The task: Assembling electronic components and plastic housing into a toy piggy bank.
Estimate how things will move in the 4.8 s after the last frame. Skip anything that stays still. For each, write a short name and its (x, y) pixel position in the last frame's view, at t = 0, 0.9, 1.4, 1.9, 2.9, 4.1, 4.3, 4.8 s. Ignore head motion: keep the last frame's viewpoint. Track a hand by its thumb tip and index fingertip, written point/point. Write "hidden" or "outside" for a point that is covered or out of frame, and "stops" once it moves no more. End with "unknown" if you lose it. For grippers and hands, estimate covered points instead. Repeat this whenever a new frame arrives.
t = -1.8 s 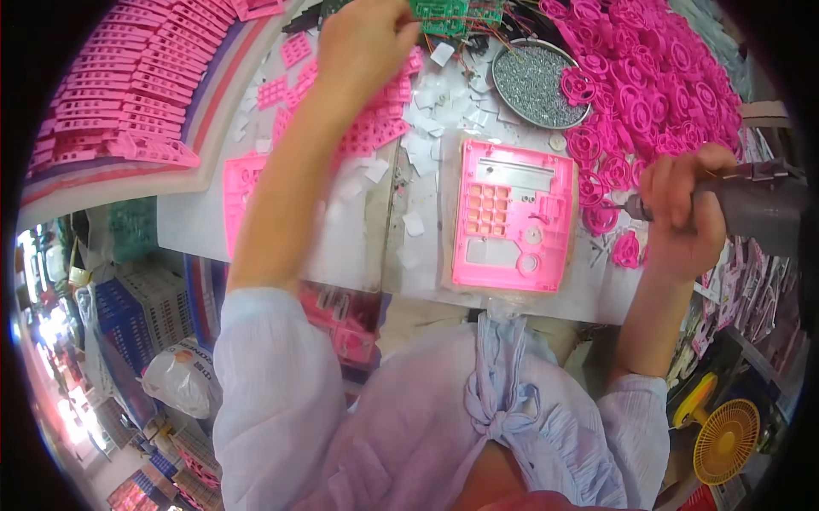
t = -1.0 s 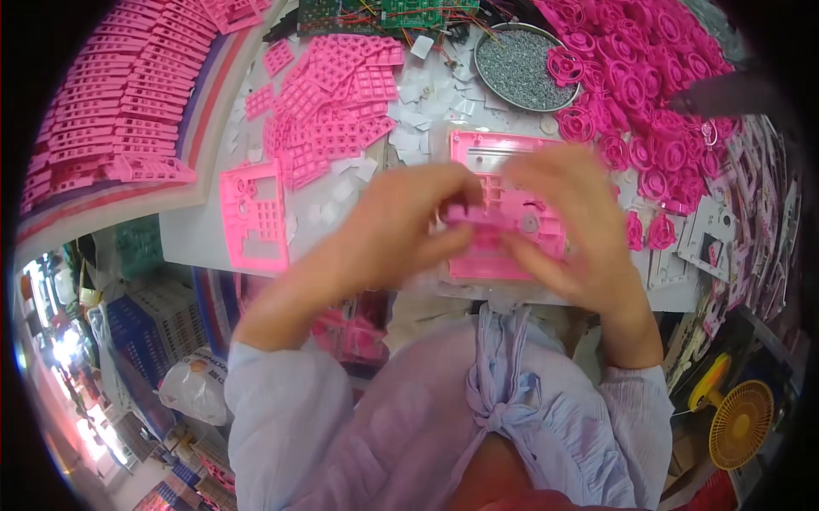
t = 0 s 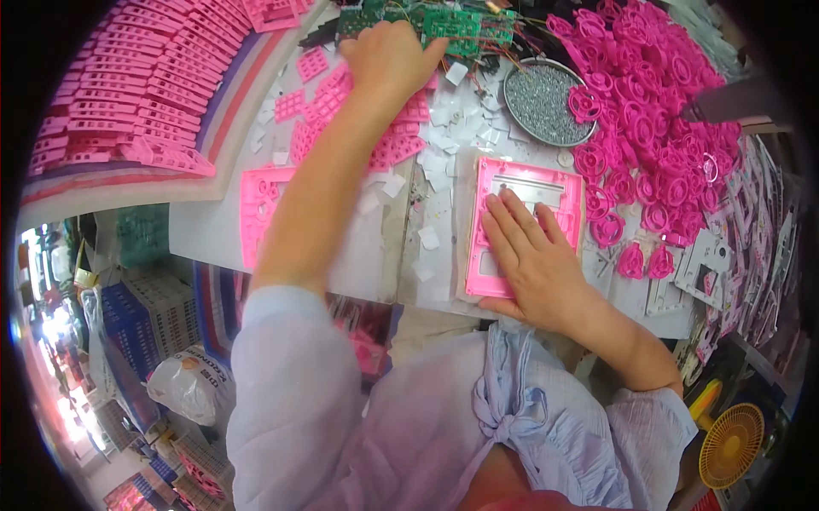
pink keypad button grid: (502, 225) (518, 237) (518, 237) (518, 237) (518, 237) hidden hidden hidden
brown-backed circuit board with wires: (384, 26) (469, 155) (459, 170) (459, 182) (473, 243) (511, 225) (507, 222) (508, 219)
small white paper square: hidden (577, 106) (597, 161) (556, 158) hidden hidden hidden hidden
left hand: (434, 47)/(411, 51) (456, 200)/(410, 127) (454, 189)/(471, 172) (446, 197)/(483, 164) (465, 269)/(484, 245) (451, 283)/(454, 265) (453, 273)/(453, 262) (486, 283)/(495, 240)
right hand: (484, 303)/(488, 215) (513, 140)/(513, 132) (573, 146)/(538, 131) (542, 159)/(519, 142) (656, 320)/(656, 305) (512, 215)/(502, 191) (505, 214)/(499, 192) (530, 184)/(537, 142)

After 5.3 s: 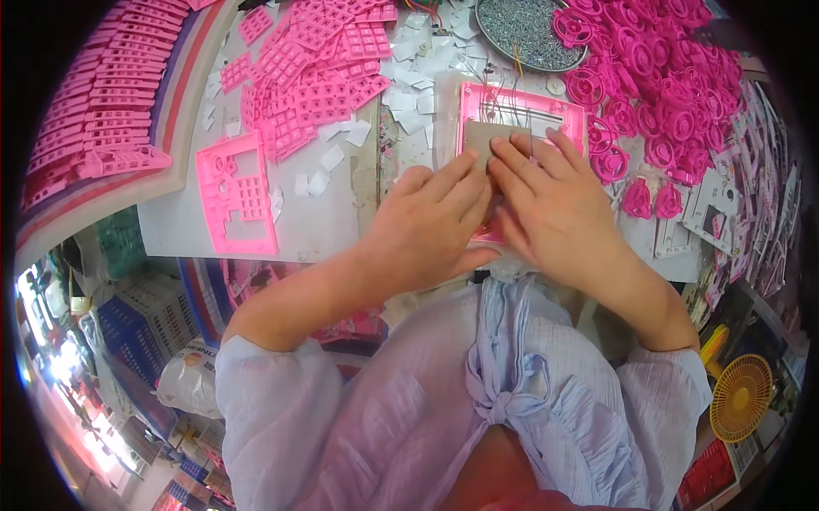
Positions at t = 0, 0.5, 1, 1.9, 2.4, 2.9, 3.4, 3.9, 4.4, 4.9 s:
grey electric screwdriver: hidden hidden hidden hidden (741, 91) (664, 167) (670, 168) (668, 145) (686, 191) (661, 176)
left hand: (488, 246)/(489, 182) (472, 251)/(484, 185) (504, 28)/(493, 19) (495, 171)/(496, 162) (488, 185)/(495, 179) (496, 190)/(496, 182) (488, 191)/(488, 187) (490, 190)/(483, 189) (513, 190)/(507, 181) (501, 14)/(495, 13)
right hand: (504, 209)/(501, 159) (501, 222)/(501, 165) (498, 223)/(497, 171) (510, 227)/(503, 178) unknown

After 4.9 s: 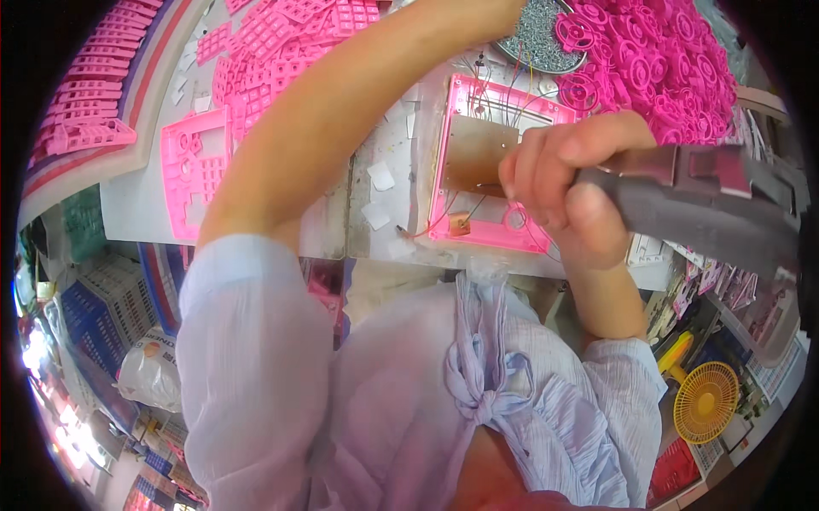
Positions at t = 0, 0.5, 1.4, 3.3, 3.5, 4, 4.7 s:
grey electric screwdriver: (678, 202) (642, 248) (688, 193) hidden hidden (688, 92) (688, 92)
left hand: (503, 9)/(496, 8) (522, 5)/(499, 5) (457, 177)/(453, 149) (460, 202)/(460, 199) (455, 201)/(456, 198) (456, 197)/(458, 194) (455, 200)/(461, 193)
right hand: (588, 198)/(575, 127) (487, 224)/(505, 185) (587, 188)/(580, 116) (486, 200)/(490, 188) (488, 199)/(494, 189) (498, 176)/(502, 164) (490, 220)/(499, 211)

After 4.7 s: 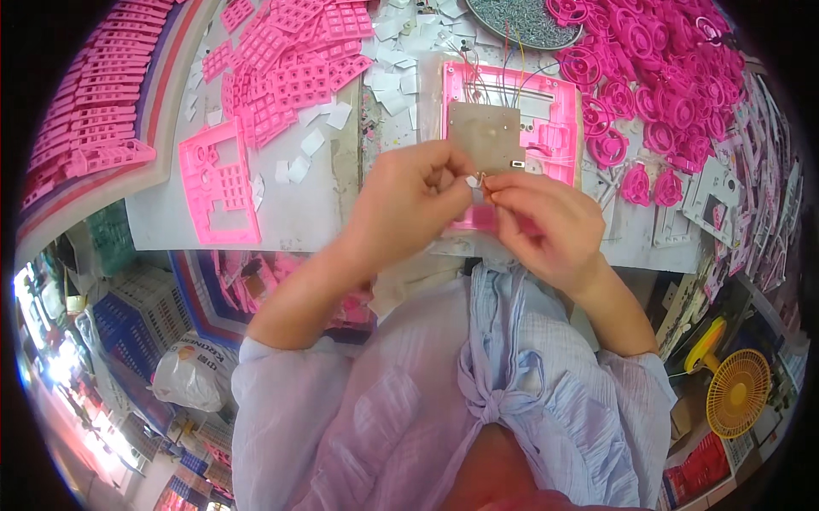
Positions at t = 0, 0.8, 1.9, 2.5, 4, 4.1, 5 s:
left hand: (464, 187)/(470, 179) (465, 183)/(470, 160) (446, 157)/(445, 154) (486, 202)/(484, 185) (502, 241)/(516, 229) (501, 240)/(516, 229) (494, 244)/(536, 228)
right hand: (499, 203)/(505, 193) (496, 222)/(486, 196) (489, 229)/(483, 193) (521, 208)/(520, 186) (545, 233)/(546, 220) (546, 233)/(548, 220) (562, 266)/(551, 234)

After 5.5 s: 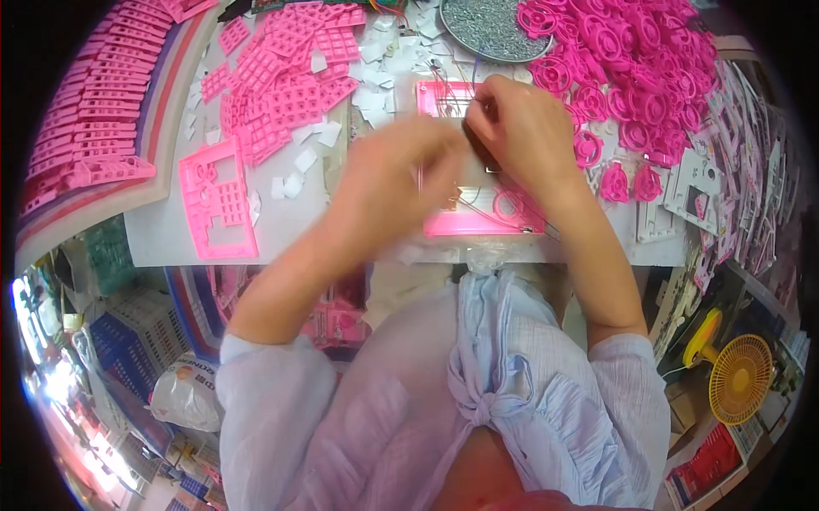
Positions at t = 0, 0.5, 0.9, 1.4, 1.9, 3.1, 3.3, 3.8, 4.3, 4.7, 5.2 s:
left hand: (449, 161)/(454, 145) (459, 101)/(480, 81) (436, 93)/(449, 74) (471, 104)/(466, 89) (476, 111)/(471, 100) (490, 133)/(487, 121) (485, 112)/(469, 103) (479, 117)/(470, 112) (482, 120)/(472, 113) (481, 120)/(474, 117) (420, 93)/(417, 78)
right hand: (472, 106)/(484, 102) (491, 154)/(471, 137) (489, 97)/(472, 66) (503, 120)/(501, 110) (518, 169)/(517, 155) (517, 158)/(519, 149) (514, 143)/(516, 131) (509, 136)/(512, 126) (522, 163)/(510, 148) (508, 160)/(498, 136) (525, 174)/(507, 146)

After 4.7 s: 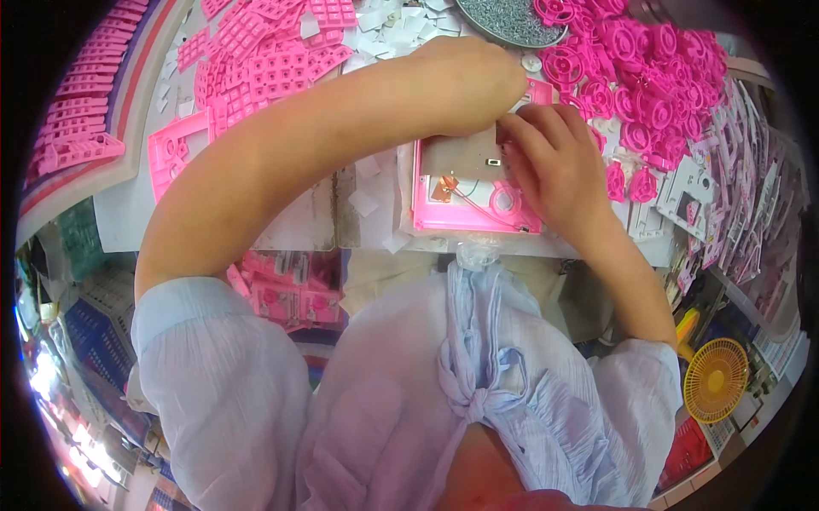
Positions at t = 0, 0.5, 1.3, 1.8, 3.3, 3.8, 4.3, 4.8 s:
left hand: (486, 103)/(478, 99) (430, 66)/(428, 50) (423, 215)/(437, 197) (404, 63)/(414, 38) (470, 108)/(476, 100) (466, 122)/(475, 115) (454, 124)/(458, 115) (451, 107)/(450, 102)
right hand: (512, 148)/(505, 122) (527, 165)/(513, 134) (475, 219)/(468, 188) (466, 94)/(478, 85) (513, 128)/(505, 93) outside outside (554, 171)/(545, 112)

